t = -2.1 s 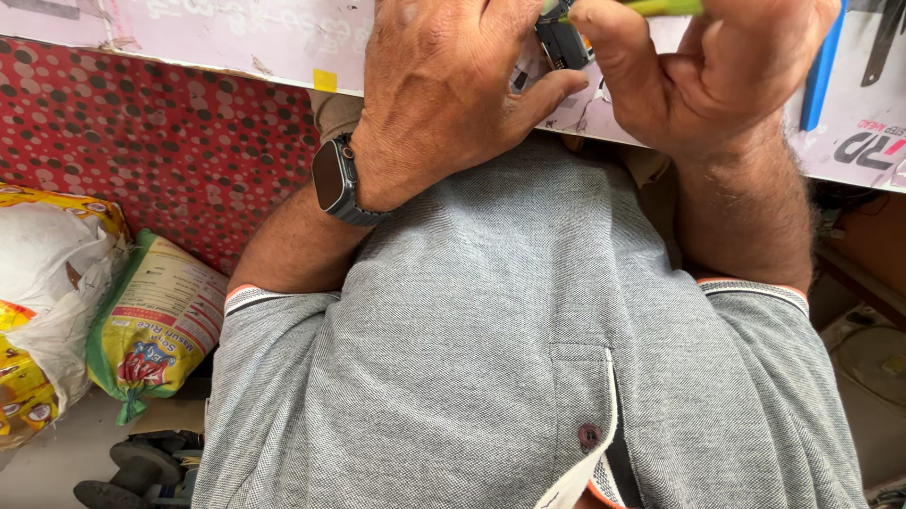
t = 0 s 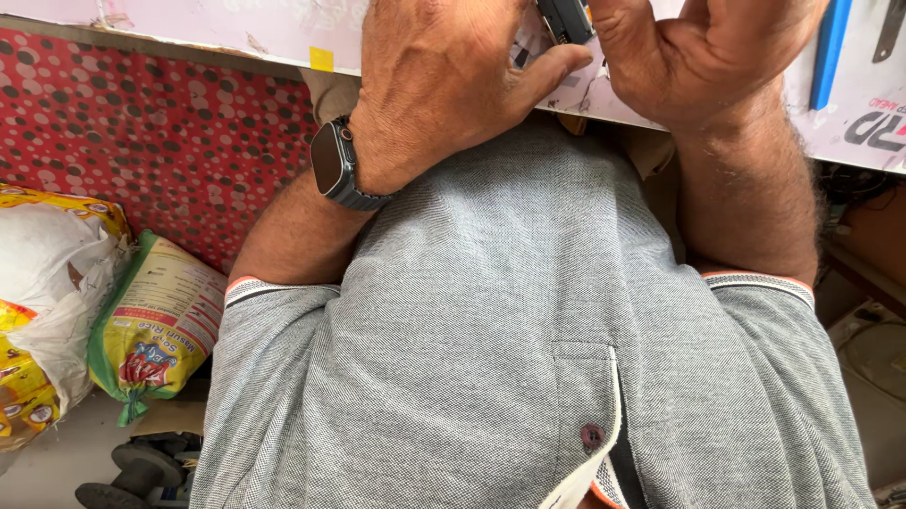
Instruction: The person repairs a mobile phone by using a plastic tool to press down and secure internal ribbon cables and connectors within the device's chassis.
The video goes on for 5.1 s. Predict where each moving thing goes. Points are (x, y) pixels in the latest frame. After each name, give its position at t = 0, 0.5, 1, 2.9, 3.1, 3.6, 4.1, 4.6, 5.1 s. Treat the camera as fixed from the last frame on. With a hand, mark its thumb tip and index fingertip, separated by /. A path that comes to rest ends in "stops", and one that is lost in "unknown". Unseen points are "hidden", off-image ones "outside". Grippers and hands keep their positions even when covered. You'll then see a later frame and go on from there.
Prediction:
opened phone with orange strips: (569, 14) (569, 17) outside outside stops
left hand: (571, 61)/(523, 12) (571, 61)/(521, 24) (582, 59)/outside outside outside outside outside outside (565, 3)/outside

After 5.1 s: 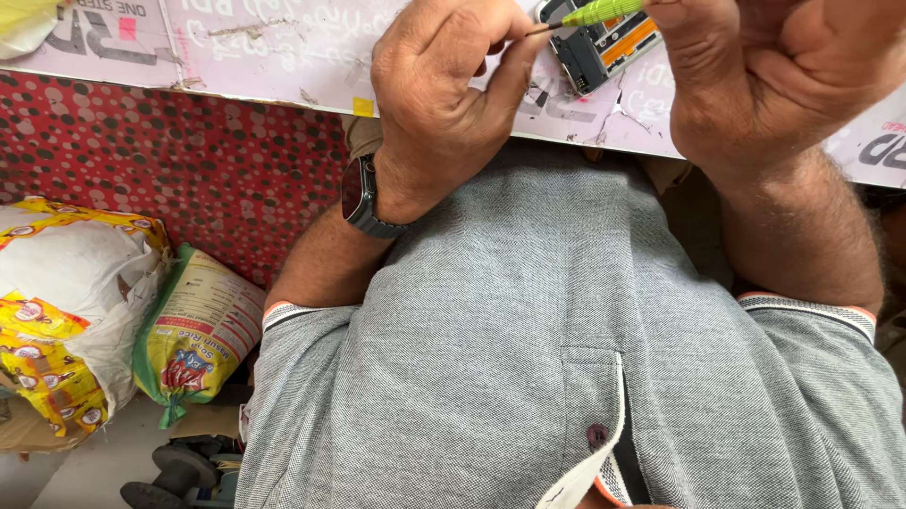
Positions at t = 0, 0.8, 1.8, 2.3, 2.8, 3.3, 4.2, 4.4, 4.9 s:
green precision screwdriver: (631, 3) (717, 45) (697, 36) (649, 46) (614, 54) (642, 40) (631, 42) (617, 49) (637, 46)
opened phone with orange strips: (617, 33) (611, 30) (608, 26) (594, 30) (581, 47) (593, 39) (591, 45) (590, 47) (597, 38)
left hand: (550, 30)/(525, 27) (540, 49)/outside (547, 80)/outside (556, 76)/(555, 9) stops
right hand: (679, 14)/(712, 23) (713, 56)/(823, 2) (677, 53)/outside (597, 72)/(647, 17) (578, 98)/(611, 44) (600, 90)/(635, 30) (592, 89)/(616, 33) (604, 88)/(629, 35) (623, 80)/(653, 27)

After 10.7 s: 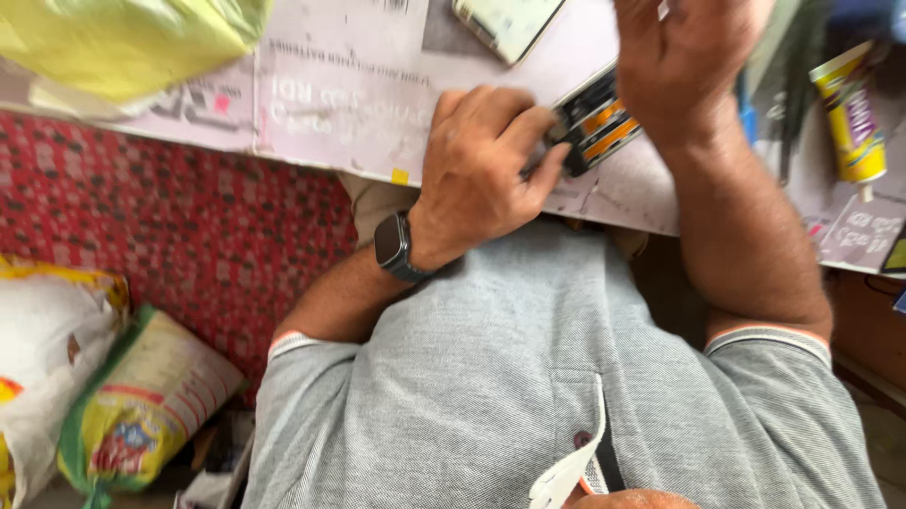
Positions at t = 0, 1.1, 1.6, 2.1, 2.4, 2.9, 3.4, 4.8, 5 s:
green precision screwdriver: hidden (652, 125) hidden hidden hidden hidden hidden (633, 197) (633, 196)
opened phone with orange strips: (606, 116) (601, 138) (598, 150) (598, 150) (598, 150) (598, 150) (598, 150) (579, 157) (579, 158)
left hand: (560, 148)/(550, 126) (546, 138)/(540, 110) (550, 135)/(550, 119) (552, 133)/(541, 125) (550, 136)/(538, 129) unknown

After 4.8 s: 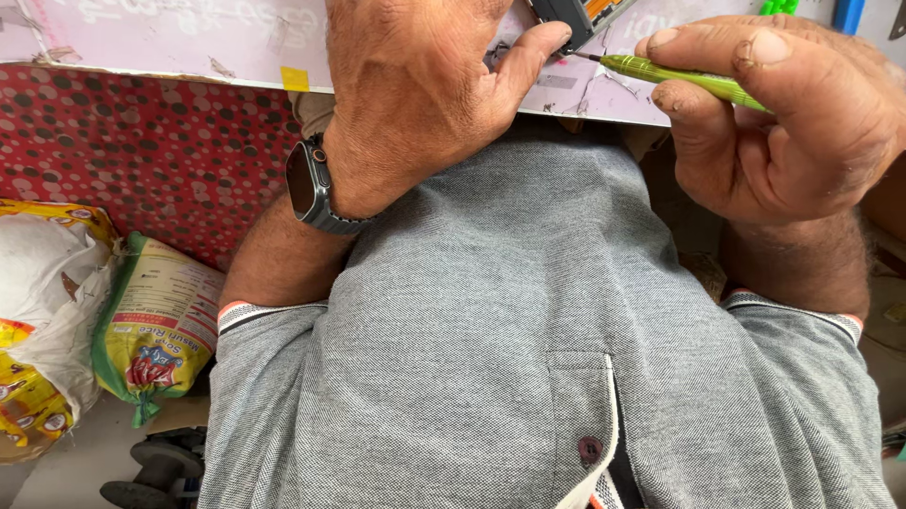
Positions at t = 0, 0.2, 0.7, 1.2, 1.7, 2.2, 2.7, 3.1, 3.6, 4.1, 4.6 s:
green precision screwdriver: (685, 79) (684, 78) (663, 82) (660, 85) (674, 79) (652, 75) (679, 68) (676, 74) (672, 80) (674, 82) (686, 52)
opened phone with orange strips: (583, 9) (583, 9) (581, 12) (576, 13) (577, 14) (582, 14) (581, 13) (584, 16) (574, 21) (569, 21) (577, 25)
left hand: (551, 36)/(516, 2) (550, 39)/(517, 1) (553, 43)/(516, 8) (554, 42)/(527, 13) (555, 43)/(525, 11) (549, 43)/outside (548, 46)/outside (549, 49)/(515, 5) (552, 52)/(530, 6) stops
right hand: (653, 86)/(729, 50) (651, 88)/(734, 36) (623, 89)/(678, 17) (628, 96)/(677, 24) (633, 102)/(668, 32) (641, 102)/(664, 31) (643, 107)/(650, 37) (648, 107)/(649, 31) (636, 111)/(654, 44) (633, 118)/(670, 42) (640, 94)/(653, 33)

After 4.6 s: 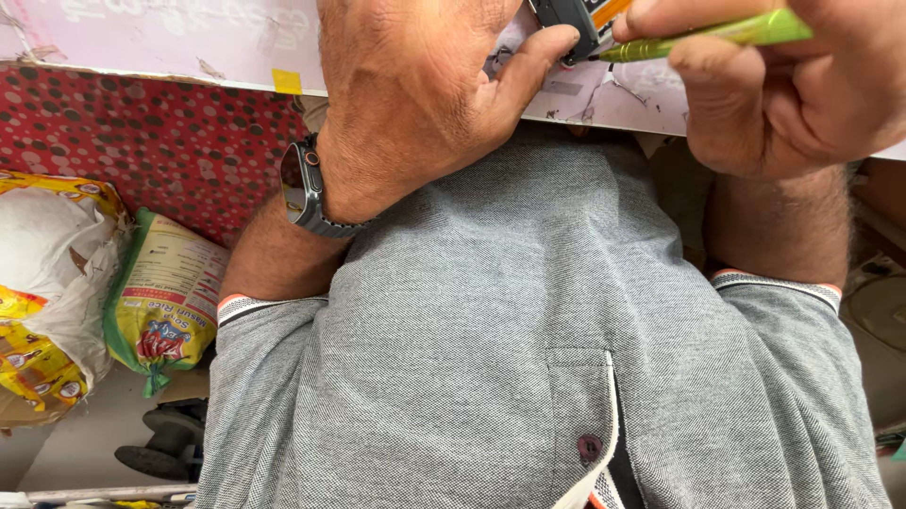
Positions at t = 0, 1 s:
green precision screwdriver: (702, 40) (661, 76)
right hand: (652, 84)/(668, 19) (668, 93)/(680, 54)

